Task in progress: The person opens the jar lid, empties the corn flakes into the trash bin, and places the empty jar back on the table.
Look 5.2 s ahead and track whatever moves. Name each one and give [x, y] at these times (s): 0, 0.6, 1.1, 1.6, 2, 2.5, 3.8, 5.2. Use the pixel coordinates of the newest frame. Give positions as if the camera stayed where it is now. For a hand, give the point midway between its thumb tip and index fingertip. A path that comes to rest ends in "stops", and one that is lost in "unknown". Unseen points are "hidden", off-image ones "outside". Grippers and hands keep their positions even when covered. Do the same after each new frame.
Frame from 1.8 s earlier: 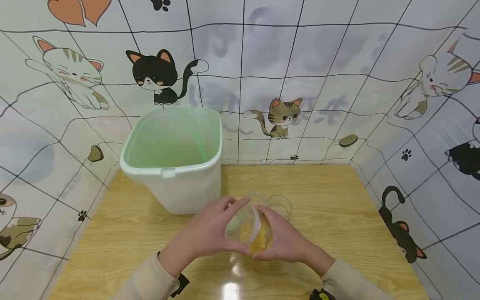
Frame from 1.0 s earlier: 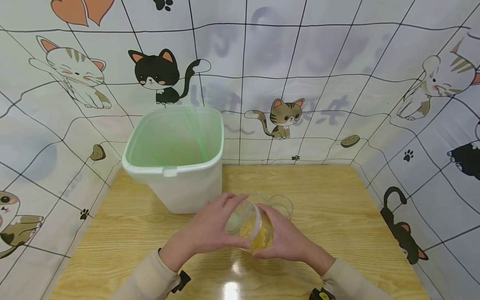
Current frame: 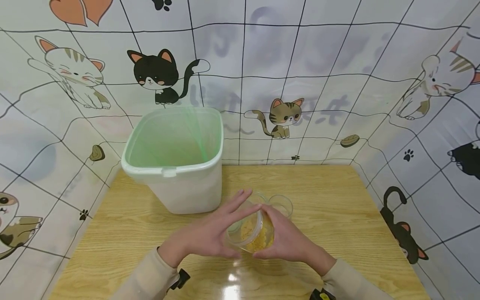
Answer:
large clear plastic jar: [257, 231] [256, 231] [255, 230] [253, 228] [254, 228] [255, 228] [255, 228] [255, 180]
clear plastic lid: [245, 224] [243, 223] [237, 221] [220, 223] [202, 227] [179, 230] [163, 234] [162, 234]
left hand: [253, 233] [254, 223] [251, 220] [229, 222] [208, 228] [187, 229] [163, 234] [115, 166]
right hand: [256, 228] [255, 229] [256, 229] [260, 229] [260, 229] [261, 229] [261, 229] [265, 182]

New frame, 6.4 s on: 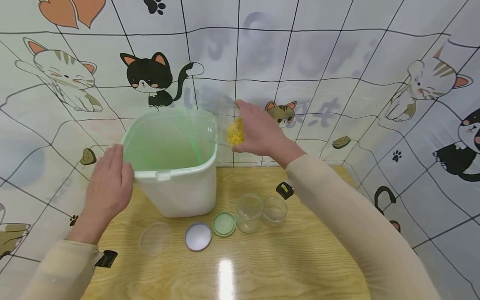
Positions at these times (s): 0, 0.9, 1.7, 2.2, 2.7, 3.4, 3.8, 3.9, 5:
large clear plastic jar: [227, 127] [208, 117] [205, 116] [203, 117] [202, 118] [200, 119] [199, 121] [198, 121] [196, 118]
right hand: [235, 125] [220, 113] [216, 108] [214, 108] [214, 107] [211, 110] [209, 111] [207, 112] [206, 108]

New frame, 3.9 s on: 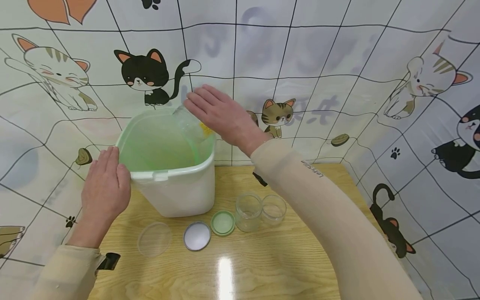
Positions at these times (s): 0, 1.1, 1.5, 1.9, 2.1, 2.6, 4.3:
large clear plastic jar: [196, 119] [193, 117] [196, 117] [215, 116] [229, 118] [252, 126] [302, 193]
right hand: [205, 110] [203, 107] [208, 106] [225, 110] [235, 116] [261, 128] [308, 196]

